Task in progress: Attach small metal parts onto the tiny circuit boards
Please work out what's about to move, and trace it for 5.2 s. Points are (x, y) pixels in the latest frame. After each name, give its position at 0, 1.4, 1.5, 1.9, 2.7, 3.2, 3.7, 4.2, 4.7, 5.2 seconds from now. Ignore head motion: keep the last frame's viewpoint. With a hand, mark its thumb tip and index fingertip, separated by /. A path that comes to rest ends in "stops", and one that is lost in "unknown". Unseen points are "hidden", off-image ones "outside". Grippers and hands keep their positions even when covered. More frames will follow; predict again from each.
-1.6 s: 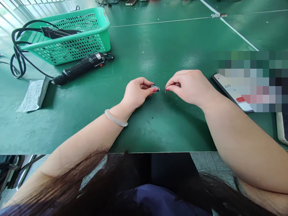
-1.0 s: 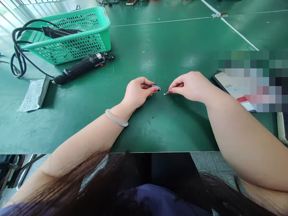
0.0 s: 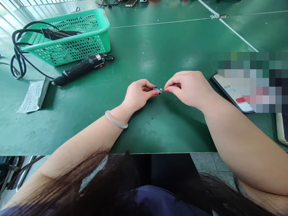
tiny circuit board: (157, 91) (158, 89) (158, 89) (158, 89) (159, 87) (155, 86) (154, 84) (155, 84) (154, 86) (151, 90)
left hand: (159, 93)/(155, 90) (163, 92)/(155, 88) (162, 92)/(155, 88) (166, 91)/(155, 88) (165, 90)/(155, 85) (156, 90)/(152, 83) (154, 91)/(153, 78) (156, 90)/(154, 82) (153, 77)/(159, 77) (148, 90)/(152, 85)
right hand: (167, 87)/(164, 92) (162, 89)/(159, 90) (161, 90)/(158, 90) (159, 89)/(157, 89) (160, 90)/(160, 91) (158, 90)/(157, 88) (158, 88)/(156, 85) (158, 88)/(156, 85) (155, 89)/(154, 87) (155, 86)/(156, 83)

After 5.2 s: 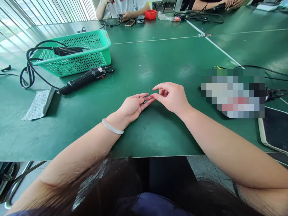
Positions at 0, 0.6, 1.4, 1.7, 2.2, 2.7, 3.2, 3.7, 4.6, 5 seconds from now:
tiny circuit board: (147, 98) hidden hidden hidden hidden hidden hidden (151, 96) (153, 96) (155, 96)
left hand: (145, 99)/(147, 94) (83, 119)/(85, 113) (73, 120)/(70, 121) (71, 121)/(70, 121) (76, 120)/(77, 117) (142, 98)/(143, 96) (146, 85)/(148, 84) (148, 92)/(154, 90) (153, 95)/(158, 91) (156, 95)/(161, 90)
right hand: (151, 95)/(151, 93) (151, 91)/(150, 93) (153, 92)/(151, 94) (153, 92)/(151, 94) (153, 93)/(151, 95) (153, 93)/(151, 95) (162, 94)/(160, 96) (158, 103)/(157, 105) (154, 95)/(156, 95) (153, 94)/(157, 95)

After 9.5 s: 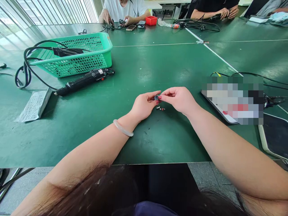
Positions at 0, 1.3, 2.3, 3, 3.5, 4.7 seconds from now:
tiny circuit board: (156, 98) (157, 96) (156, 96) (149, 94) (154, 98) (153, 97)
small silver metal piece: (158, 108) (158, 108) (158, 108) (158, 107) (158, 99) hidden
left hand: (160, 101)/(161, 91) (160, 101)/(160, 89) (159, 99)/(162, 88) (151, 99)/(153, 89) (154, 101)/(159, 92) (152, 98)/(156, 93)
right hand: (157, 97)/(159, 99) (158, 94)/(159, 96) (159, 94)/(159, 96) (159, 106)/(158, 107) (160, 98)/(158, 101) (164, 105)/(162, 104)

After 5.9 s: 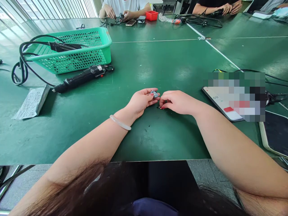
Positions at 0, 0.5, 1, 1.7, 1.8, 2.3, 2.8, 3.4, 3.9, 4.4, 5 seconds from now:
tiny circuit board: (154, 94) (158, 97) (159, 98) (152, 94) (153, 94) (157, 95) stops
small copper-tinted metal contact: (161, 107) (161, 96) hidden hidden hidden hidden hidden hidden hidden hidden hidden
small silver metal clip: hidden (162, 108) (162, 108) (161, 107) (161, 107) (161, 95) hidden hidden hidden hidden hidden
left hand: (154, 94)/(158, 91) (158, 96)/(163, 95) (160, 97)/(165, 96) (152, 96)/(153, 90) (154, 97)/(154, 90) (159, 97)/(157, 93) (162, 99)/(158, 95) (160, 97)/(157, 93) (160, 99)/(157, 94) (161, 100)/(158, 95) (161, 101)/(158, 96)
right hand: (163, 106)/(161, 109) (165, 95)/(163, 99) (163, 96)/(160, 101) (162, 107)/(161, 108) (162, 105)/(161, 107) (164, 93)/(159, 94) (162, 93)/(157, 94) (163, 93)/(156, 96) (163, 94)/(157, 92) stops

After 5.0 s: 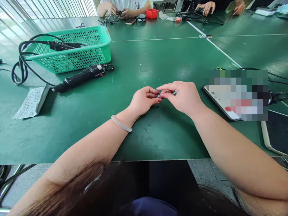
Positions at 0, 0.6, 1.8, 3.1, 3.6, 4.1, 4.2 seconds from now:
tiny black part: (158, 106) (158, 106) (161, 94) hidden hidden hidden hidden
left hand: (162, 101)/(159, 95) (157, 93)/(154, 90) (159, 96)/(154, 92) (159, 98)/(155, 94) (159, 98)/(156, 93) stops
right hand: (164, 93)/(155, 91) (161, 97)/(162, 97) (165, 94)/(165, 99) (164, 93)/(162, 98) (163, 95)/(158, 94) stops

